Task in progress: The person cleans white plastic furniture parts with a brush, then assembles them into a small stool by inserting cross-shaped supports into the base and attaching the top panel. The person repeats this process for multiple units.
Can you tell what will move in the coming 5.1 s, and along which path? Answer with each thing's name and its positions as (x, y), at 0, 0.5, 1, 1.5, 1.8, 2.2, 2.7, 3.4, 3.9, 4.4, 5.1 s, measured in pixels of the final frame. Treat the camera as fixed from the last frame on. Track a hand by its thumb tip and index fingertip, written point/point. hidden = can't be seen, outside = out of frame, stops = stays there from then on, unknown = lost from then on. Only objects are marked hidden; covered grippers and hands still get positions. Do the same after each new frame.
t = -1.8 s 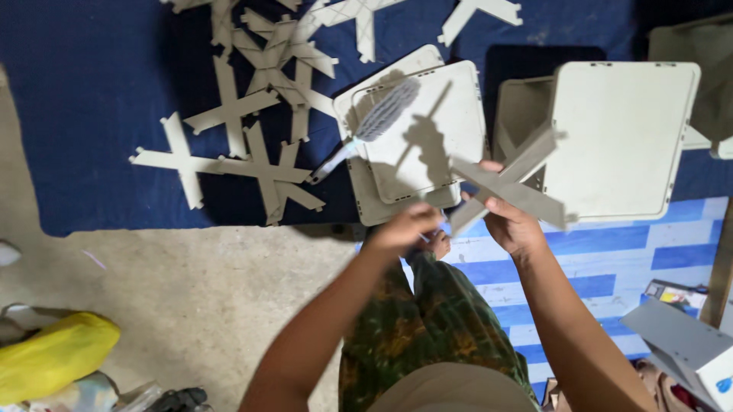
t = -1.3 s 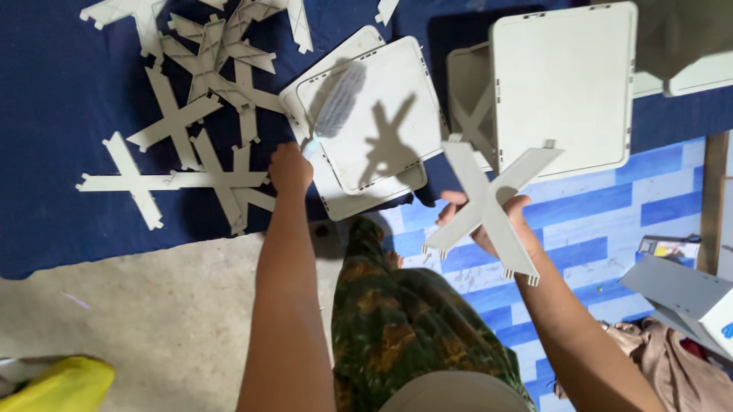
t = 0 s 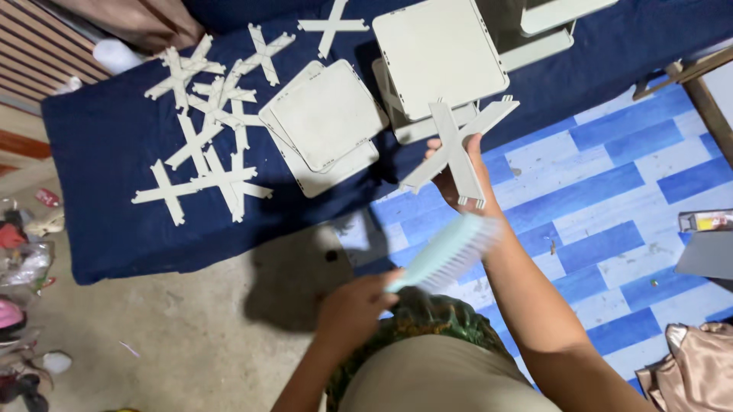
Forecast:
light blue hand brush: (441, 257) (373, 173) (377, 149) (388, 158) (428, 240) (416, 173) (382, 202) (221, 193) stops
white plastic cross support: (454, 143) (456, 148) (420, 163) (452, 124) (468, 119) (436, 143) (470, 158) (421, 204) (372, 180) (382, 168) (393, 64)
partly assembled white plastic stool: (439, 59) (439, 59) (439, 59) (439, 59) (439, 59) (439, 59) (439, 59) (439, 59) (439, 59) (439, 59) (463, 90)
left hand: (392, 299)/(398, 273) (356, 243)/(350, 213) (368, 211)/(368, 190) (364, 222)/(365, 197) (393, 280)/(396, 258) (398, 228)/(396, 205) (364, 247)/(362, 233) (396, 206)/(395, 208) (371, 175)/(370, 179) (381, 163)/(380, 162) (396, 77)/(392, 75)
right hand: (480, 134)/(433, 141) (452, 146)/(448, 161) (432, 168)/(437, 169) (460, 134)/(462, 112) (473, 125)/(481, 98) (439, 155)/(436, 133) (478, 167)/(478, 149) (431, 209)/(433, 209) (449, 194)/(450, 167) (453, 198)/(441, 172) (439, 203)/(424, 177)

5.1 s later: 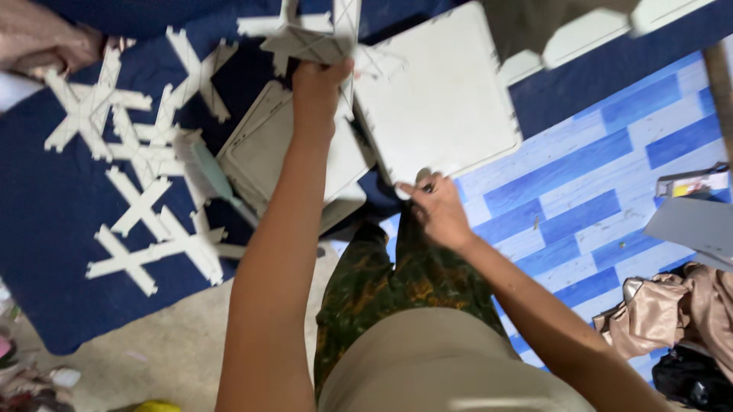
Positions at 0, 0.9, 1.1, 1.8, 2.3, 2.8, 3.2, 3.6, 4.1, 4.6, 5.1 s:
white plastic cross support: (344, 44) (352, 37) (355, 40) (368, 63) (375, 78) (347, 86) (347, 74) (349, 81) (350, 85) (351, 80) (398, 76)
partly assembled white plastic stool: (435, 101) (376, 132) (374, 140) (369, 171) (369, 171) (369, 171) (369, 171) (369, 171) (369, 171) (369, 171) (401, 164)
left hand: (350, 63)/(344, 57) (351, 48)/(347, 34) (354, 54)/(344, 58) (343, 80)/(345, 72) (350, 93)/(353, 77) (314, 104)/(318, 88) (309, 87)/(312, 98) (313, 92)/(316, 102) (313, 98)/(313, 106) (347, 111)/(328, 59) (382, 94)/(377, 84)
right hand: (419, 210)/(399, 185) (415, 59)/(409, 35) (407, 58)/(395, 40) (392, 54)/(392, 55) (401, 68)/(401, 69) (343, 110)/(316, 59) (343, 89)/(331, 87) (349, 89)/(325, 94) (347, 93)/(328, 95) outside (416, 58)/(417, 57)

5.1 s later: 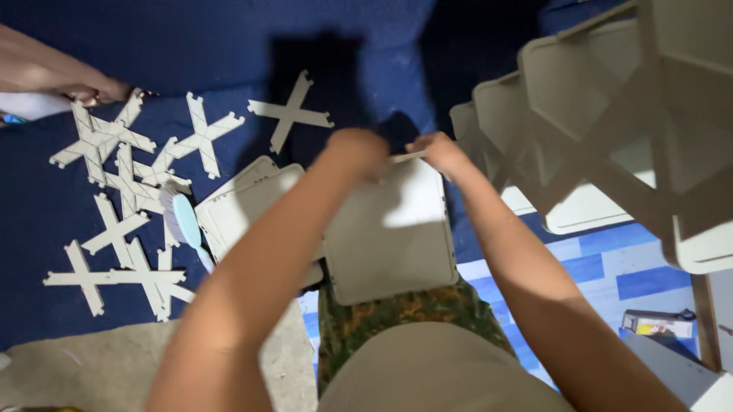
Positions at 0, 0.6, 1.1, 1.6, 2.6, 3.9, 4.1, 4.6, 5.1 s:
white plastic cross support: (395, 158) (316, 233) (315, 249) (291, 269) (296, 275) (285, 267) (273, 250) (318, 230) (320, 234)
partly assembled white plastic stool: (387, 229) (362, 141) (371, 179) (367, 209) (387, 228) (370, 212) (353, 190) (362, 140) (367, 150)
left hand: (381, 171)/(378, 162) (317, 240)/(287, 203) (327, 233)/(308, 231) (305, 231)/(301, 241) (323, 239)/(317, 241) (328, 290)/(284, 221) (324, 268)/(270, 202) (359, 227)/(342, 206) (357, 242)/(320, 194)
right hand: (411, 146)/(412, 145) (391, 177)/(398, 190) (379, 211)/(350, 175) (362, 226)/(344, 211) (343, 222)/(352, 218) (375, 230)/(338, 195) (357, 203)/(322, 170) (366, 217)/(380, 170) (401, 164)/(373, 116)

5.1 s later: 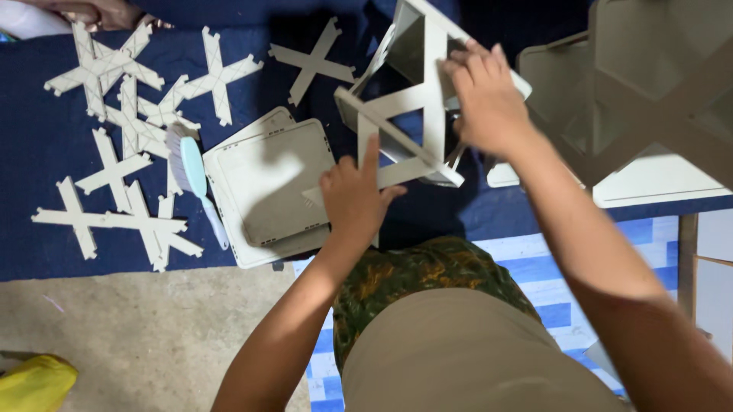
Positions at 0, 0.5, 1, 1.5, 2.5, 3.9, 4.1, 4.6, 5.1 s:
white plastic cross support: (366, 181) (359, 175) (376, 161) (390, 163) (378, 160) (497, 128) (509, 151) (545, 146) (545, 146)
partly assembled white plastic stool: (433, 97) (430, 97) (440, 71) (438, 76) (433, 83) (412, 161) (418, 161) (445, 161) (445, 161)
left hand: (402, 194)/(373, 140) (404, 188)/(378, 156) (420, 173)/(391, 146) (427, 164)/(404, 146) (421, 164)/(395, 147) (336, 140)/(335, 126) (317, 98)/(312, 89) (310, 96)/(296, 82) (300, 95)/(289, 86)
right hand: (460, 119)/(447, 62) (450, 104)/(440, 50) (425, 172)/(450, 145) (447, 109)/(447, 124) (431, 96)/(424, 103) (486, 182)/(492, 170) (487, 202)/(487, 192) (458, 290)/(454, 289) (437, 284)/(436, 278)

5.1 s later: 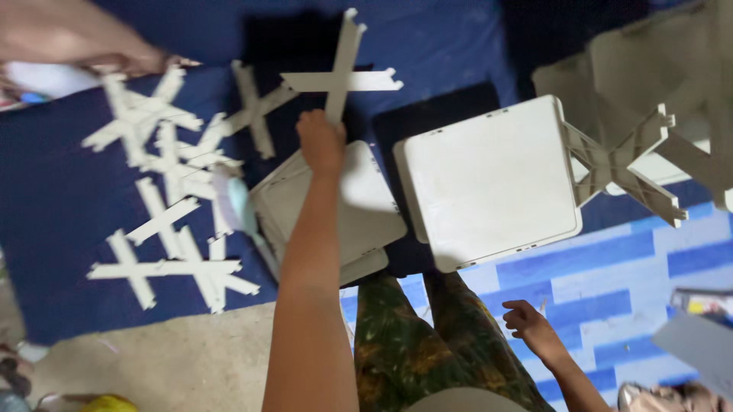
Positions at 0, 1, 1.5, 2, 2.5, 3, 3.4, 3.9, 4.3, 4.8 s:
white plastic cross support: (340, 81) (436, 271) (377, 158) (435, 152) (573, 225) (605, 229) (615, 236) (563, 223) (551, 226) (552, 246)
left hand: (337, 128)/(324, 120) (381, 304)/(421, 273) (378, 179)/(364, 168) (401, 185)/(394, 172) (503, 226)/(500, 214) (535, 217)/(538, 203) (552, 217)/(561, 204) (552, 224)/(560, 211) (531, 234)/(527, 227) (551, 263)/(515, 265)
right hand: (509, 317)/(505, 306) (532, 260)/(519, 216) (489, 275)/(481, 260) (520, 284)/(510, 281) (567, 259)/(551, 261) (556, 227)/(547, 214) (550, 212)/(544, 211) (555, 208)/(547, 212) (549, 210)/(543, 213) (539, 225)/(498, 219)

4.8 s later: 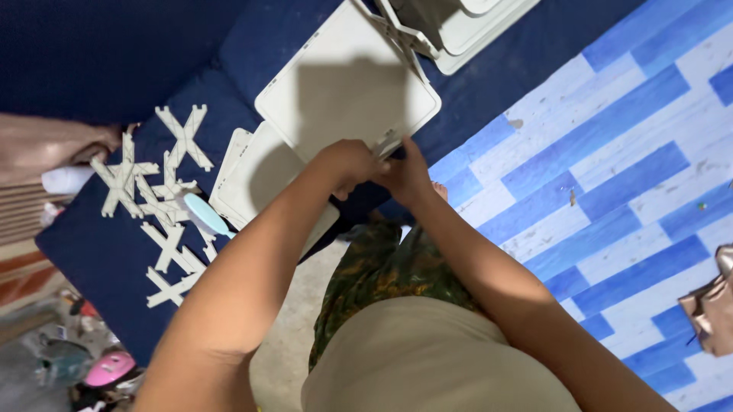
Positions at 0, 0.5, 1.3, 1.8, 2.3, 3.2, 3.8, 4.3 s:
white plastic cross support: (397, 32) (397, 32) (397, 32) (397, 32) (258, 22) (440, 15) (552, 11) hidden
partly assembled white plastic stool: (347, 92) (347, 92) (347, 92) (343, 92) (341, 86) (469, 36) stops
white plastic cross support: (380, 152) (382, 169) (405, 158) (406, 143) (430, 86) hidden hidden hidden
white plastic cross support: (205, 267) (205, 267) (205, 267) (205, 267) (205, 267) (226, 258) (231, 250) (270, 192)
left hand: (391, 168)/(362, 183) (378, 184)/(369, 195) (392, 165)/(391, 168) (403, 157)/(390, 163) (269, 252)/(276, 254) (255, 270)/(252, 275) (259, 256)/(256, 261) (296, 195)/(305, 202)
right hand: (404, 136)/(372, 146) (395, 147)/(392, 148) (406, 139)/(381, 145) (401, 124)/(381, 129) (414, 53)/(395, 67) (459, 218)/(465, 223) (470, 231)/(475, 231) (444, 198)/(447, 197)

